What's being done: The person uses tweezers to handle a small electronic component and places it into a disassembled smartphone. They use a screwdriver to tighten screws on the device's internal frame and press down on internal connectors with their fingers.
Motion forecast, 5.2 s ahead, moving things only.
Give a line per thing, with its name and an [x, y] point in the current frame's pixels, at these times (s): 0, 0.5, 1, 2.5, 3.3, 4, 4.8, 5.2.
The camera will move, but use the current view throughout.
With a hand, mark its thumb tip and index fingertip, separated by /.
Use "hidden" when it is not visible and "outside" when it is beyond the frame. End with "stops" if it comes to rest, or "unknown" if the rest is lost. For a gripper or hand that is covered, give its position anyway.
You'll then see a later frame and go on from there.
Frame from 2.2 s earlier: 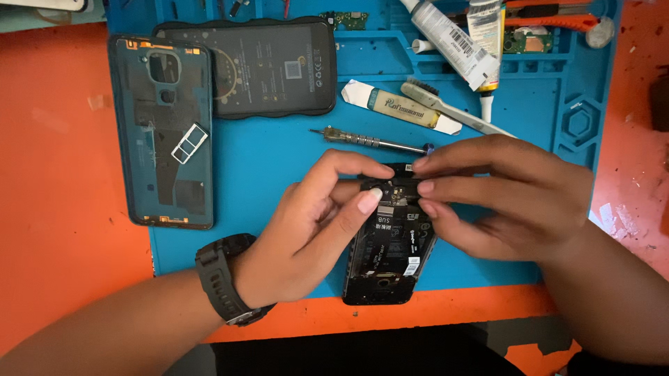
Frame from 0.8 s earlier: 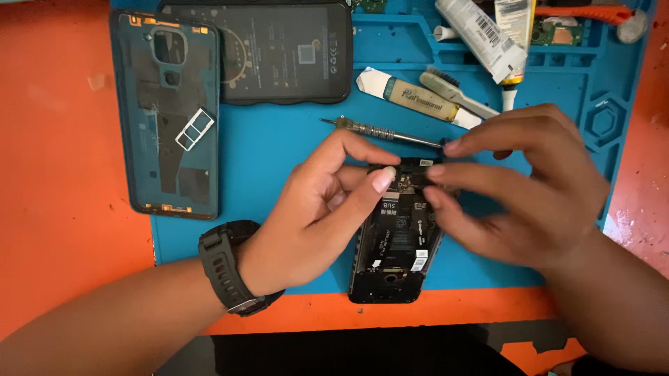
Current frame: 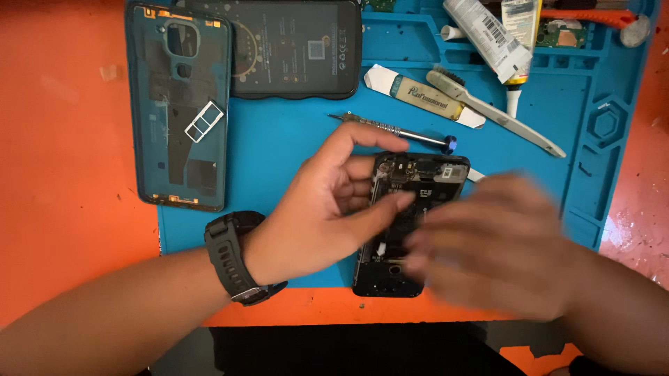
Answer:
left hand: [408, 201]/[404, 151] [413, 221]/[411, 156] [414, 216]/[407, 157] [400, 181]/[397, 168] [398, 180]/[402, 170] [404, 189]/[404, 170] [399, 187]/[401, 174] [413, 197]/[384, 180]
right hand: [427, 280]/[413, 278] [429, 179]/[431, 162] [438, 184]/[435, 165] [440, 184]/[447, 164] [454, 196]/[446, 174] [441, 183]/[442, 157] [448, 190]/[442, 166] [433, 198]/[424, 174]

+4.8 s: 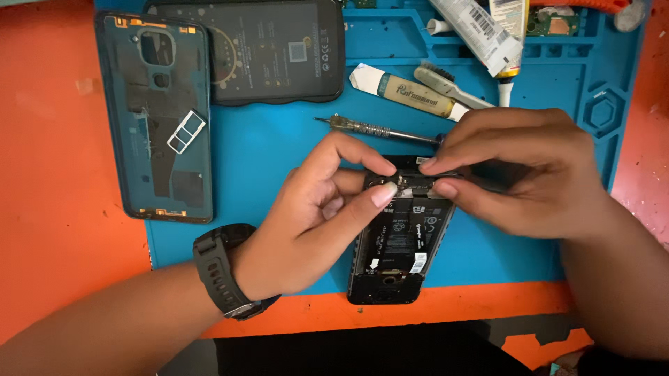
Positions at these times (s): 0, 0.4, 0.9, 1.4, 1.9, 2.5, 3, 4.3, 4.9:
disassembled black smartphone: [397, 239] [393, 244] [395, 240] [396, 240] [397, 238] [413, 230] [412, 238] [337, 237] [340, 231]
silver screwdriver with blue cap: [384, 132] [384, 132] [384, 132] [384, 132] [384, 132] [384, 132] [384, 132] [383, 130] [527, 97]
left hand: [384, 192]/[386, 177] [400, 201]/[369, 185] [391, 213]/[380, 175] [398, 207]/[385, 176] [392, 201]/[381, 178] [416, 249]/[404, 192] [420, 251]/[405, 202] [373, 283]/[396, 196] [368, 280]/[404, 221]
right hand: [437, 191]/[431, 167] [422, 200]/[411, 176] [430, 199]/[417, 180] [427, 203]/[422, 177] [419, 196]/[409, 173] [436, 179]/[437, 169] [418, 194]/[421, 186] [407, 137]/[422, 125] [581, 73]/[567, 47]

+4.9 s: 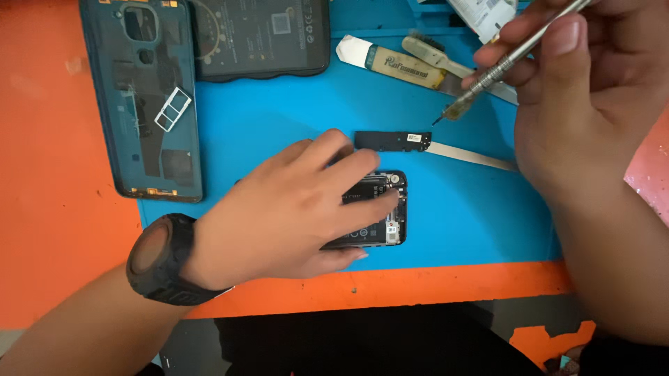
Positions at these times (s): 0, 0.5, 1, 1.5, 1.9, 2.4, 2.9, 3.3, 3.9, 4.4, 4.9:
silver screwdriver with blue cap: [512, 60] [489, 85] [480, 94] [483, 104] [487, 121] [481, 157] [566, 191] [487, 202] [445, 228] [449, 229] [448, 233]
left hand: [359, 258]/[392, 196] [383, 218]/[374, 181] [389, 208]/[383, 179] [382, 194]/[384, 182] [383, 197]/[384, 183] [391, 202]/[383, 167] [375, 255]/[383, 198] [369, 252]/[372, 207] [383, 229]/[368, 201] [361, 257]/[375, 201] [361, 259]/[380, 200]
right hand: [565, 28]/[553, 4] [493, 78]/[563, 2] [483, 93]/[551, 32] [491, 103]/[565, 47] [495, 121]/[586, 65] [444, 160]/[598, 118] [517, 194]/[531, 164] [470, 205]/[469, 191] [436, 248]/[486, 252] [426, 227]/[434, 221] [428, 242]/[431, 212]

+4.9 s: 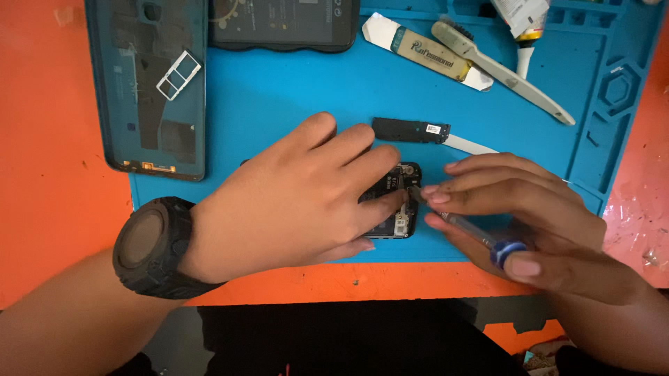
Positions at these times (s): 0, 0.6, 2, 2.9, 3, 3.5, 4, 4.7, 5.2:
silver screwdriver with blue cap: [462, 223] [597, 121] [500, 111] stops
left hand: [364, 248]/[391, 187] [365, 252]/[392, 184] [370, 197]/[390, 184] [376, 185]/[380, 184] [375, 183]/[376, 184] [375, 177]/[375, 184] [368, 253]/[401, 167] [375, 253]/[387, 171] [373, 251]/[386, 173]
right hand: [438, 233]/[446, 201] [560, 132]/[566, 118] [422, 194]/[413, 191] [422, 193]/[412, 184] [424, 192]/[413, 182] [434, 193]/[411, 185] [424, 211]/[434, 187] [417, 207]/[413, 191] [428, 202]/[417, 189]

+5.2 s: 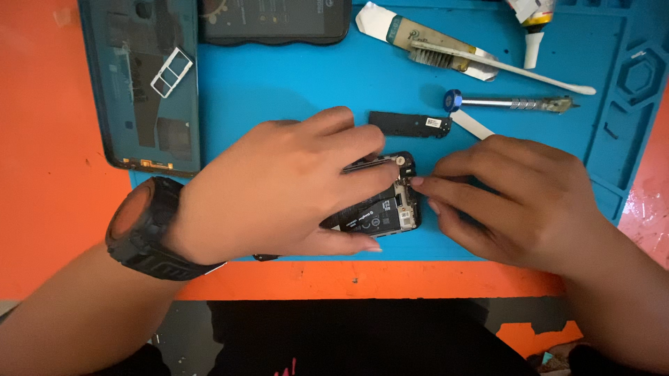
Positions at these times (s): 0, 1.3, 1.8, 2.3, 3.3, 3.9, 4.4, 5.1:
left hand: [373, 249]/[385, 170] [369, 245]/[391, 154] [366, 243]/[365, 168] [369, 242]/[366, 166] [365, 212]/[359, 198] [371, 207]/[368, 194] [357, 189]/[392, 143] [358, 203]/[386, 169]
right hand: [429, 200]/[418, 186] [429, 209]/[401, 172] [423, 183]/[404, 171] [409, 160]/[416, 183] [411, 193]/[404, 188] [417, 187]/[412, 174] [413, 201]/[405, 184] [420, 193]/[413, 182]

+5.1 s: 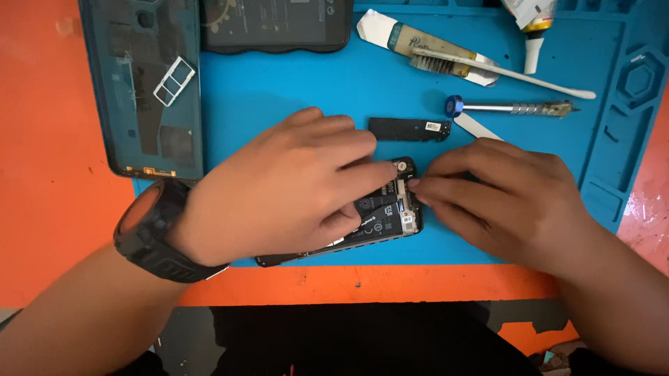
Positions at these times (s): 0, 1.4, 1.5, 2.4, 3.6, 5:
left hand: [361, 208]/[389, 175] [363, 196]/[369, 190] [364, 194]/[367, 190] [378, 186]/[374, 188] [381, 187]/[373, 193] [374, 181]/[363, 192]
right hand: [423, 198]/[416, 187] [428, 203]/[414, 201] [428, 210]/[413, 200] [437, 214]/[420, 200] [431, 203]/[419, 196] [435, 220]/[428, 201]

